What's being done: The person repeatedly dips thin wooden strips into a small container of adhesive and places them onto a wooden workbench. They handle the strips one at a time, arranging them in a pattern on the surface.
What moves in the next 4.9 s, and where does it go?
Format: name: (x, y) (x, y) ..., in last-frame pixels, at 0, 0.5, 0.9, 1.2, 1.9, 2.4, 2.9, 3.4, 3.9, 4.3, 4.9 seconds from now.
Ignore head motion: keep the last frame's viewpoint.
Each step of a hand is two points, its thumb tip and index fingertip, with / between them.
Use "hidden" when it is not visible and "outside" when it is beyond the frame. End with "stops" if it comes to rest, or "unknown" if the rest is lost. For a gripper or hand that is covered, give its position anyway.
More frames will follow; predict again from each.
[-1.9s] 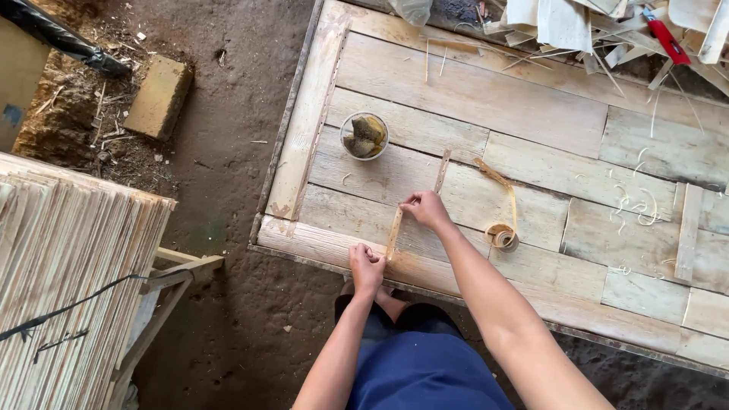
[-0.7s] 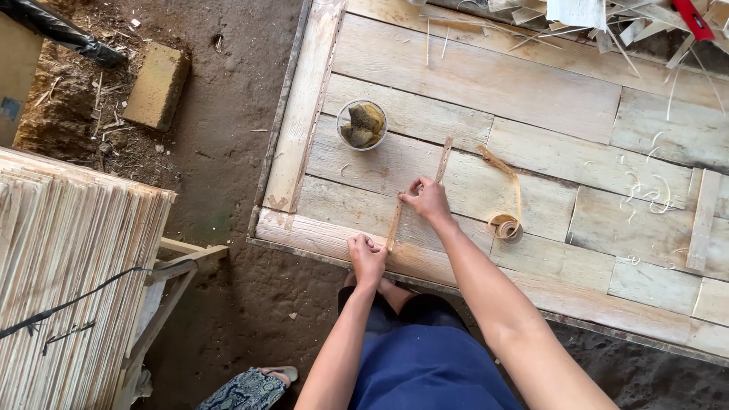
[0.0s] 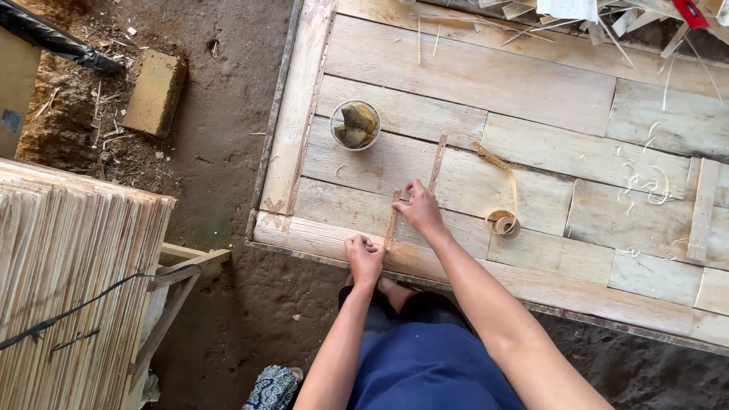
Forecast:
small plastic cup with sponge: (354, 125) (354, 125) (354, 125) (354, 125) (354, 125) (354, 125) (354, 125) (354, 125) (358, 122) (372, 142) (484, 213)
roll of brown paper tape: (503, 223) (503, 223) (503, 223) (503, 223) (503, 223) (503, 223) (503, 223) (503, 223) (505, 217) (527, 217) (561, 228)
left hand: (384, 250)/(370, 248) (385, 250)/(373, 248) (379, 260)/(385, 240) (377, 266)/(388, 241) (378, 267)/(388, 242) (376, 266)/(389, 241) (381, 261)/(391, 244) (393, 240)/(388, 236) (341, 121)/(324, 119) (350, 139)/(355, 137) (458, 205)/(453, 199)
right hand: (389, 209)/(403, 194) (386, 238)/(400, 214) (392, 249)/(387, 239) (398, 259)/(388, 244) (400, 233)/(387, 214) (401, 221)/(392, 198) (397, 225)/(392, 197) (418, 205)/(420, 204) (489, 215)/(532, 206) (514, 221)/(541, 215) (545, 231)/(572, 223)

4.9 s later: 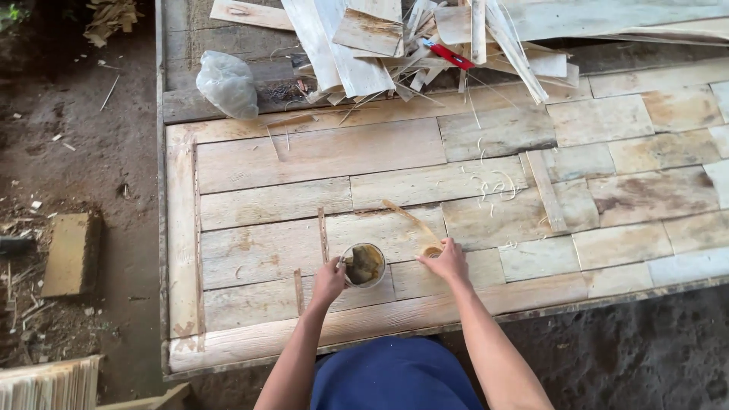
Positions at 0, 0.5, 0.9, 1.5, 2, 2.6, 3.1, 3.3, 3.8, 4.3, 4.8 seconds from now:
left hand: (344, 264)/(343, 259) (322, 276)/(343, 294) (335, 260)/(335, 263) (388, 256)/(381, 242) (385, 255)/(376, 231) (348, 234)/(338, 208) (365, 270)/(387, 244) (361, 268)/(384, 245) (364, 273)/(384, 250) stops
right hand: (419, 260)/(442, 244) (425, 232)/(429, 229) (430, 228)/(434, 225) (403, 245)/(393, 255) (389, 254)/(387, 258) (383, 262)/(382, 259) (370, 269)/(371, 265) (368, 272)/(372, 265) stops

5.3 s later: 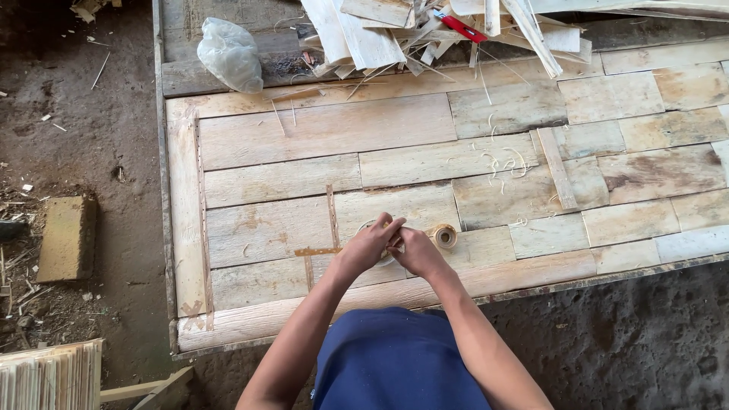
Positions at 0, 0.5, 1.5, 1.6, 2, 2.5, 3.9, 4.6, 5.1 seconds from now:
thin brown tape strip: hidden hidden (338, 253) (349, 259) (356, 254) (377, 249) (350, 230) stops
left hand: (380, 250)/(402, 227) (381, 249)/(400, 225) (358, 231)/(360, 190) (360, 229)/(357, 188) (363, 234)/(360, 189) (380, 241)/(372, 197) (384, 280)/(381, 250) (377, 283)/(382, 247) (376, 278)/(379, 237)
right hand: (387, 250)/(392, 245) (388, 247)/(392, 244) (411, 220)/(418, 216) (428, 207)/(437, 202) (427, 194)/(430, 188) (379, 217)/(384, 211) (380, 251)/(389, 250) (385, 252)/(383, 256) (386, 253)/(380, 254)

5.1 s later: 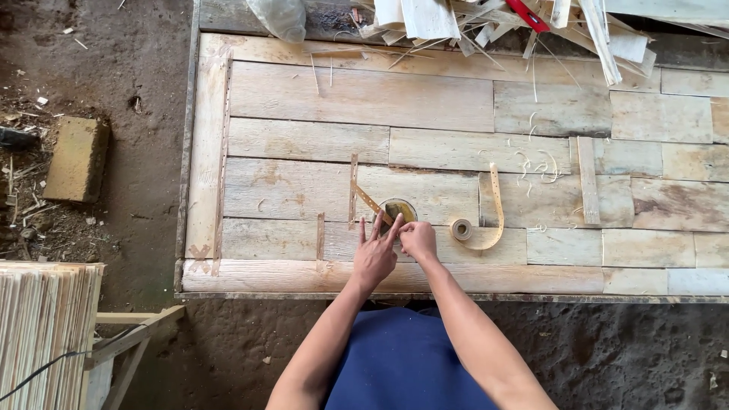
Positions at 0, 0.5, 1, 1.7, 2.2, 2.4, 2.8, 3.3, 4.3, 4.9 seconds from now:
thin brown tape strip: (375, 206) (380, 213) (391, 224) (429, 233) (448, 227) (446, 222) (456, 216) (448, 196) (432, 188) (425, 174)
left hand: (389, 255)/(400, 216) (385, 255)/(397, 215) (384, 254)/(395, 212) (385, 251)/(394, 212) (441, 223)/(449, 212) (453, 227)/(460, 222) (449, 218)/(453, 193) (444, 201)/(434, 175) (411, 200)/(409, 180) (400, 199)/(398, 173)
right hand: (403, 233)/(396, 233) (406, 240)/(403, 240) (415, 247)/(413, 245) (455, 242)/(453, 241) (477, 237)/(471, 245) (472, 236)/(466, 242) (473, 222)/(471, 222) (457, 202)/(456, 196) (462, 180)/(462, 180) (453, 154)/(453, 155)

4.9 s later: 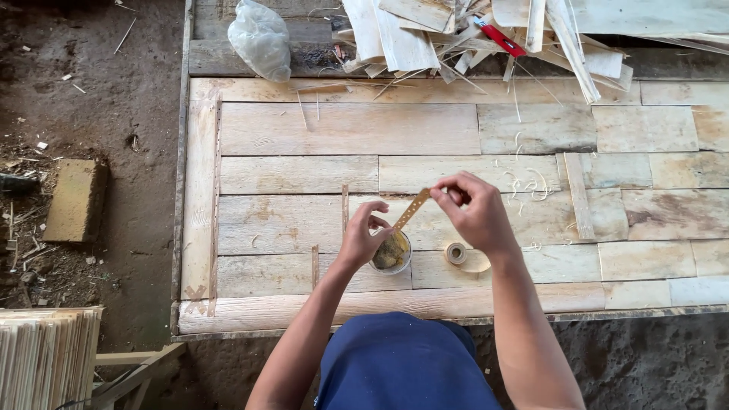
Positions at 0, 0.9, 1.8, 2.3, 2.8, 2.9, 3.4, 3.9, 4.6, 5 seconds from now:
thin brown tape strip: (411, 210) (382, 181) (380, 183) (381, 183) (380, 183) (380, 182) (380, 179) stops
left hand: (390, 232)/(387, 207) (381, 212)/(367, 210) (378, 213)/(367, 213) (378, 214)/(370, 214) (378, 213)/(370, 213) (378, 212)/(370, 212) (383, 210)/(372, 209) (369, 215)/(378, 199) (365, 217)/(377, 204) (365, 222)/(382, 204)
right hand: (434, 193)/(434, 193) (382, 143)/(382, 142) (379, 145)/(378, 143) (378, 146)/(379, 142) (376, 146)/(384, 133) (376, 150)/(386, 132) (377, 168)/(389, 145) (392, 161)/(375, 149) (406, 213)/(380, 213) (388, 194)/(377, 179)

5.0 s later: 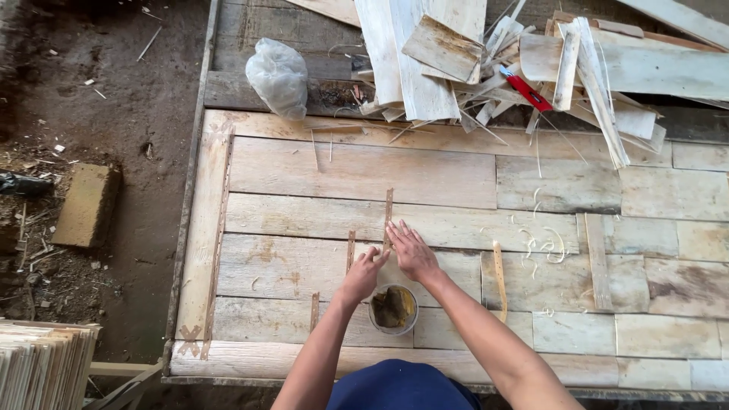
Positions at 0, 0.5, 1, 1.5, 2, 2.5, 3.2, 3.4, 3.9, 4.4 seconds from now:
small plastic cup with sponge: (393, 309) (393, 309) (398, 311) (419, 352) stops
left hand: (370, 274)/(388, 256) (372, 276)/(389, 266) (377, 287)/(376, 288) (378, 312)/(381, 300) (389, 313)/(385, 296) (404, 303)/(386, 283) (429, 327)/(458, 305) (428, 327)/(455, 310) (420, 331)/(447, 309) (424, 332)/(452, 314)
right hand: (396, 247)/(385, 230) (393, 237)/(387, 223) (485, 323)/(478, 320) (500, 308)/(517, 305) (505, 300)/(513, 297) (446, 317)/(444, 325) (434, 330)/(432, 323) (434, 330)/(433, 324) stops

